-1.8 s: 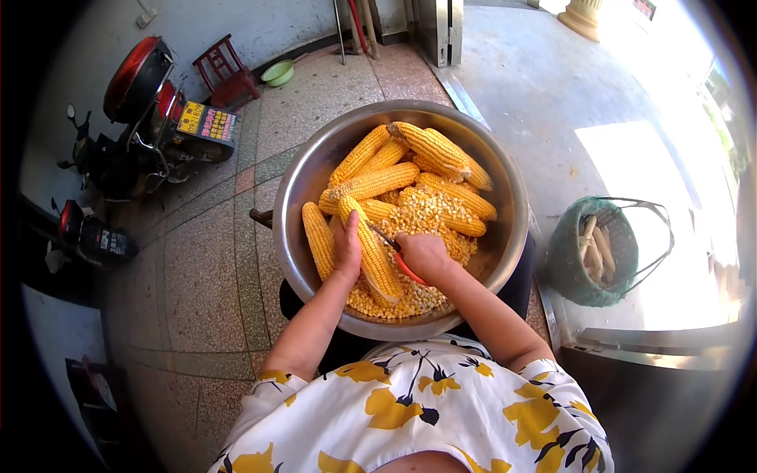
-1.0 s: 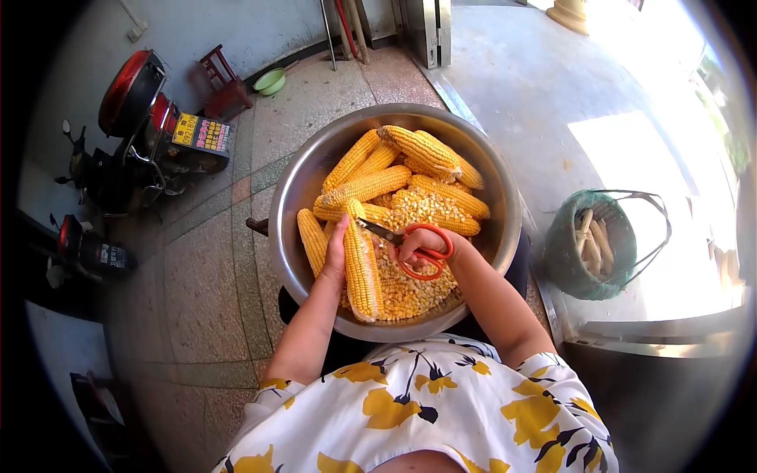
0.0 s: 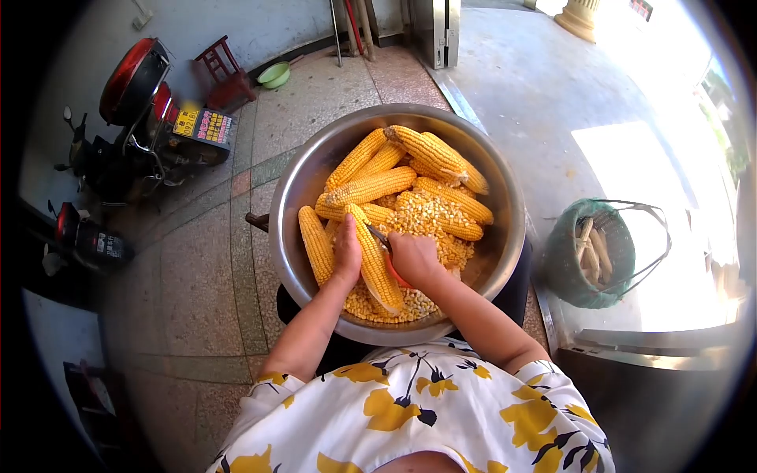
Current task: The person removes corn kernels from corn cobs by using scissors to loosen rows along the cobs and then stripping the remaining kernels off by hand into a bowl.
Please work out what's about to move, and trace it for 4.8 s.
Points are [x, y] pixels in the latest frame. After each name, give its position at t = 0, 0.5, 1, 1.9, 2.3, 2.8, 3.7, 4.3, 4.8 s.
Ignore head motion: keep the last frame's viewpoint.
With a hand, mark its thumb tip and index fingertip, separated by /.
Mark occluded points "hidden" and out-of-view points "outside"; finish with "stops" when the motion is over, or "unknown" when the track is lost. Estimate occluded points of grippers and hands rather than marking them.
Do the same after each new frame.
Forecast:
yellow corn cob: [375, 259] [374, 261] [374, 261] [350, 250] [358, 262] [371, 261] [382, 258] stops
red-handled scissors: [390, 251] [399, 245] [394, 249] [406, 250] [419, 270] stops
left hand: [345, 216]/[356, 211] [348, 216]/[369, 216] [348, 218]/[365, 217] [314, 208]/[344, 210] [335, 222]/[358, 218] [361, 227]/[370, 210] [382, 229]/[386, 217] [389, 232]/[391, 223] [392, 233]/[392, 219]
right hand: [394, 249]/[398, 247] [397, 257]/[390, 255] [397, 250]/[401, 246] [401, 256]/[414, 238] [384, 222]/[378, 215] [375, 212]/[359, 210] [390, 226]/[375, 210] [397, 211]/[379, 207] [400, 213]/[384, 206]

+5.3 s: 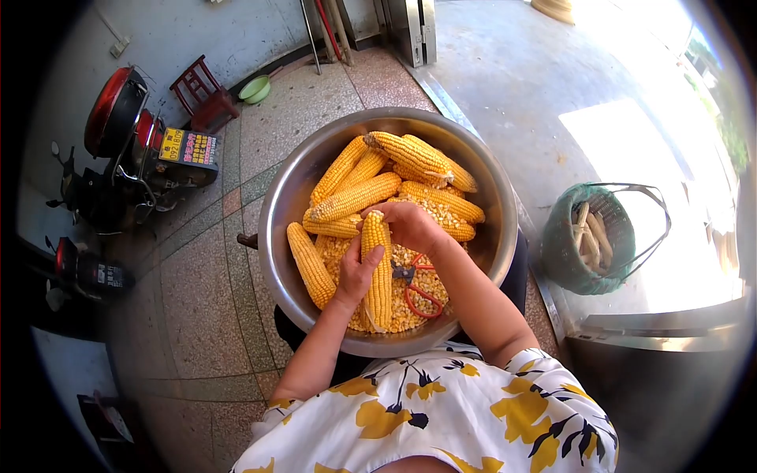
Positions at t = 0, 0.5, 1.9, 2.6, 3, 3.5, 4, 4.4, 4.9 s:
yellow corn cob: [376, 271] [381, 269] [384, 267] [373, 258] [361, 255] [339, 250] [334, 249] [316, 253] [301, 258]
left hand: [379, 247]/[378, 232] [388, 245]/[386, 231] [389, 265]/[384, 249] [372, 256]/[371, 235] [351, 247]/[354, 229] [318, 247]/[333, 231] [317, 248]/[330, 231] [292, 253]/[312, 236] [271, 251]/[291, 235]
right hand: [388, 219]/[365, 215] [389, 222]/[368, 214] [391, 195]/[377, 216] [381, 206]/[375, 234] [369, 217]/[352, 231] [361, 227]/[350, 238] [363, 223]/[352, 238] [354, 232]/[351, 242] [354, 280]/[339, 252]

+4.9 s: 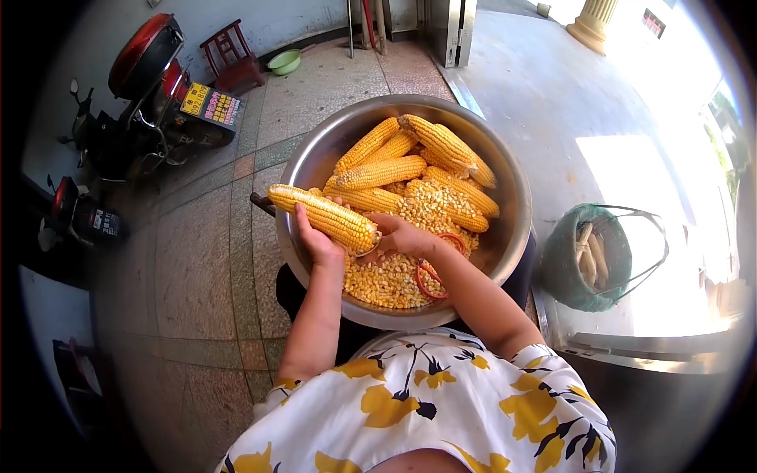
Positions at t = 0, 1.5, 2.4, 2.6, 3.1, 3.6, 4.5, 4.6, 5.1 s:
yellow corn cob: [324, 218] [337, 210] [360, 214] [360, 213] [386, 222] [403, 231] [403, 235] stops
left hand: [295, 206]/[317, 195] [319, 205]/[345, 199] [359, 211]/[359, 195] [358, 207]/[360, 192] [379, 211]/[383, 197] [400, 217]/[404, 206] [403, 222]/[405, 212] [401, 218]/[409, 212] [414, 229]/[407, 214]
right hand: [374, 246]/[361, 219] [379, 201]/[362, 212] [385, 203]/[376, 215] [388, 196]/[373, 209] [405, 185]/[389, 200] [427, 170]/[405, 183] [415, 177]/[405, 172] [419, 173]/[408, 167] [428, 172]/[417, 177]

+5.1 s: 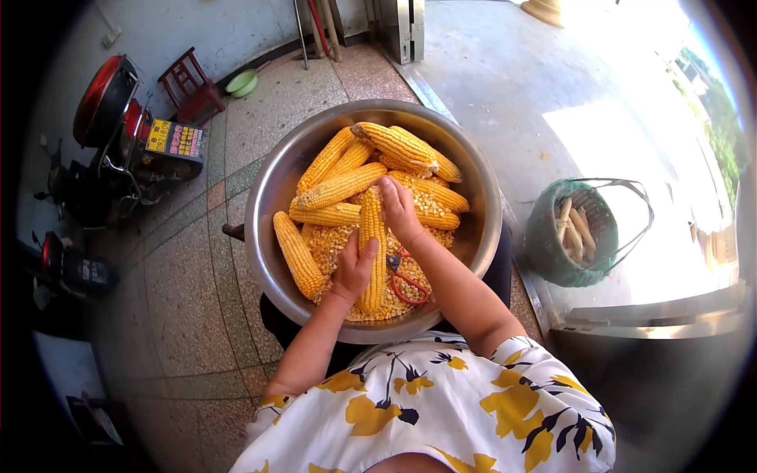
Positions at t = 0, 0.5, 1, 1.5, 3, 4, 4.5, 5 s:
yellow corn cob: [373, 250] [371, 251] [361, 247] [363, 248] [334, 227] [304, 229] [318, 223] [338, 224]
left hand: [377, 242]/[369, 227] [369, 239]/[375, 233] [349, 226]/[363, 221] [357, 228]/[358, 222] [314, 227]/[334, 213] [282, 230]/[314, 221] [308, 226]/[318, 213] [333, 224]/[333, 211]
right hand: [383, 181]/[374, 187] [380, 181]/[375, 180] [362, 195]/[353, 181] [366, 188]/[354, 195] [353, 202]/[342, 216] [345, 221]/[337, 229] [343, 214]/[329, 221] [349, 203]/[329, 209]

